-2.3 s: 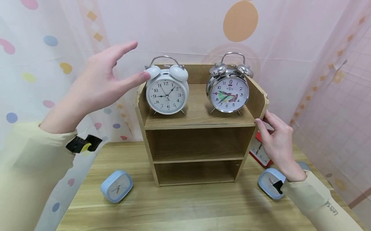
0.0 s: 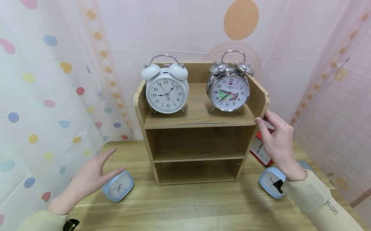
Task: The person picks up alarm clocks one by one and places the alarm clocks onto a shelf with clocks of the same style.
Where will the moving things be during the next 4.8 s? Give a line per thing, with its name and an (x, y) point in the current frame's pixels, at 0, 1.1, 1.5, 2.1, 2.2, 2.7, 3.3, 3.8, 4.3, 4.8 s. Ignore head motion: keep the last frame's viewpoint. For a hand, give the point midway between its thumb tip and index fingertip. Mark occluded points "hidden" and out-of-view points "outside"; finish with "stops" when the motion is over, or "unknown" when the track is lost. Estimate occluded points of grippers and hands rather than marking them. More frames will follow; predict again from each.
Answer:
light blue square alarm clock: (118, 186) (118, 186) (119, 186) (119, 185) (119, 185) (123, 185) (135, 185) (151, 176) (169, 163) (176, 151)
left hand: (113, 157) (111, 178) (111, 178) (111, 178) (111, 178) (117, 180) (129, 179) (145, 171) (162, 158) (169, 147)

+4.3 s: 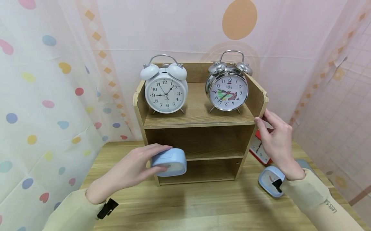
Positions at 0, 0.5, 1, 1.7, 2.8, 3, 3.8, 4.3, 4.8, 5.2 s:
light blue square alarm clock: (169, 162) (175, 151) (175, 147) (177, 145) (176, 142) stops
left hand: (161, 158) (168, 147) (168, 143) (170, 140) (169, 136) (168, 136) (166, 135) (166, 135) (168, 136) (168, 141)

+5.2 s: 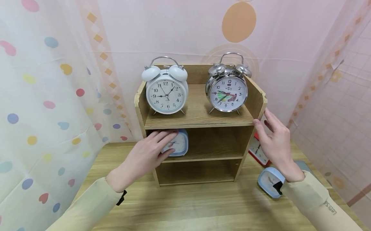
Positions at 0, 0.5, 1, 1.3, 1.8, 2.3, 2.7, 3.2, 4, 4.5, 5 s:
left hand: (168, 142) (156, 144) (134, 130) (129, 121) (128, 110) (131, 108) (133, 107) (136, 108) stops
right hand: (248, 111) (256, 116) (258, 125) (259, 131) (262, 143) (265, 154) (264, 164) (262, 169) (262, 172) (261, 171) (258, 169)

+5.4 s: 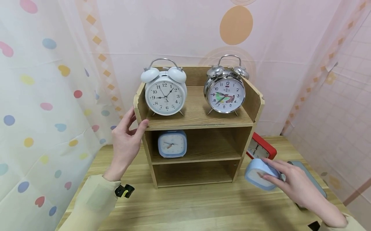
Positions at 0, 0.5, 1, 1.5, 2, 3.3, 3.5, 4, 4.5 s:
light blue square alarm clock: (262, 175) (253, 169) (235, 157) (225, 148) (223, 144) stops
right hand: (253, 167) (244, 163) (225, 153) (214, 144) (212, 138) (212, 135) (212, 135) (211, 136) (217, 147)

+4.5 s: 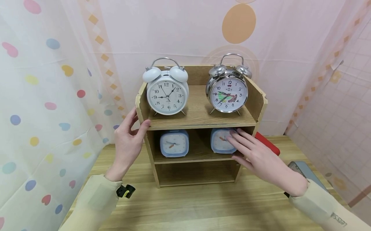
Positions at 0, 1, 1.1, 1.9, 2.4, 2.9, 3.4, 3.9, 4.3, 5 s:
gray rectangular alarm clock: (305, 180) (305, 180) (305, 180) (305, 180) (305, 180) (303, 184) (297, 182) (283, 182) (271, 186) (239, 191)
right hand: (219, 147) (259, 154) (262, 154) (287, 165) (293, 171) (297, 174) (290, 173) (276, 175) (264, 180) (229, 186)

